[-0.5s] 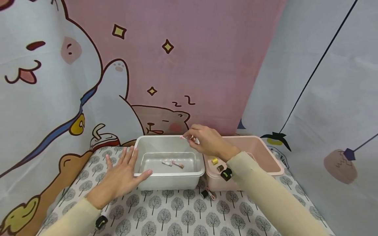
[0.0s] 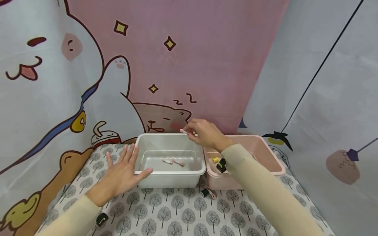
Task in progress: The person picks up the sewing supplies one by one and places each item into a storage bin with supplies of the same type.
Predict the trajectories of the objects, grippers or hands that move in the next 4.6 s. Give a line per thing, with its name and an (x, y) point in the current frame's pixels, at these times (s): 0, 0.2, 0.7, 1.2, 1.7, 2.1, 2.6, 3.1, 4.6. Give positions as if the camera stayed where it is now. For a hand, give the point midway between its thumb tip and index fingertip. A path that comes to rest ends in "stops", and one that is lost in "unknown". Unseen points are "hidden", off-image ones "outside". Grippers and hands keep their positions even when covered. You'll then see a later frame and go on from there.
pink sewing clip: (184, 132) (183, 131) (185, 158) stops
right hand: (190, 133) (189, 132) (189, 134) (193, 141) (196, 149) (200, 158) (204, 170) (204, 181) (207, 197)

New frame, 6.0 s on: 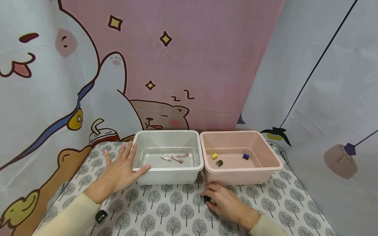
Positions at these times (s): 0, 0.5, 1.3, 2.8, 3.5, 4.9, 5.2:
black thread spool: (207, 198) (206, 199) (205, 197) (208, 183) (214, 170) (225, 144) (227, 139)
right hand: (208, 200) (207, 200) (205, 199) (208, 184) (214, 173) (227, 144) (229, 141)

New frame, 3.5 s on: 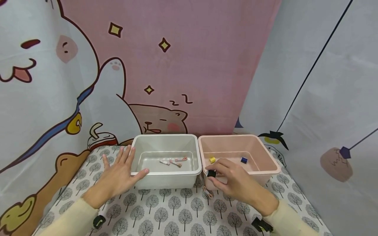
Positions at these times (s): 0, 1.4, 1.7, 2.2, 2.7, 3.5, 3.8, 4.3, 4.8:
black thread spool: (211, 173) (223, 147) (224, 143) (227, 138) (227, 135) (228, 135) (218, 160) stops
right hand: (212, 176) (225, 147) (226, 144) (229, 139) stops

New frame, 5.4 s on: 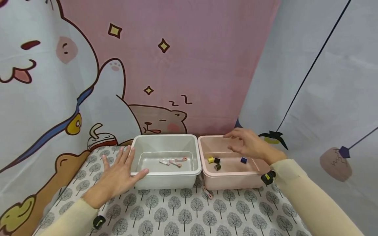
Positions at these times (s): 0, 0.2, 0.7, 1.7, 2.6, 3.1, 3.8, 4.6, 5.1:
right hand: (230, 143) (230, 146) (230, 152) (228, 163) (227, 180) (223, 189) (215, 198) (210, 201) (209, 201)

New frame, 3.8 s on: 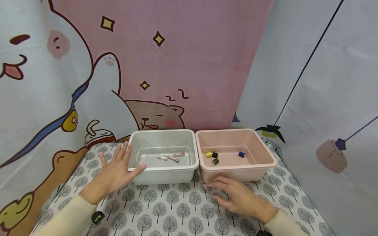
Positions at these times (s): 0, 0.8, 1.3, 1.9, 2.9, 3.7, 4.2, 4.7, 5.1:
pink sewing clip: (206, 187) (204, 187) (205, 192) (204, 194) (205, 200) (203, 198) (201, 197) (199, 189) (198, 177)
right hand: (213, 192) (208, 195) (207, 196) (206, 195) (206, 201) (204, 199) (202, 198) (200, 191) (200, 178)

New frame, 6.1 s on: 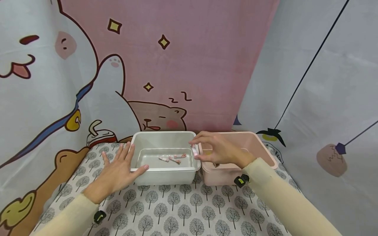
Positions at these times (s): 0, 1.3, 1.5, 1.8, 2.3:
pink sewing clip: (196, 151) (191, 139) (189, 148) (186, 162) (186, 162)
right hand: (196, 152) (191, 139) stops

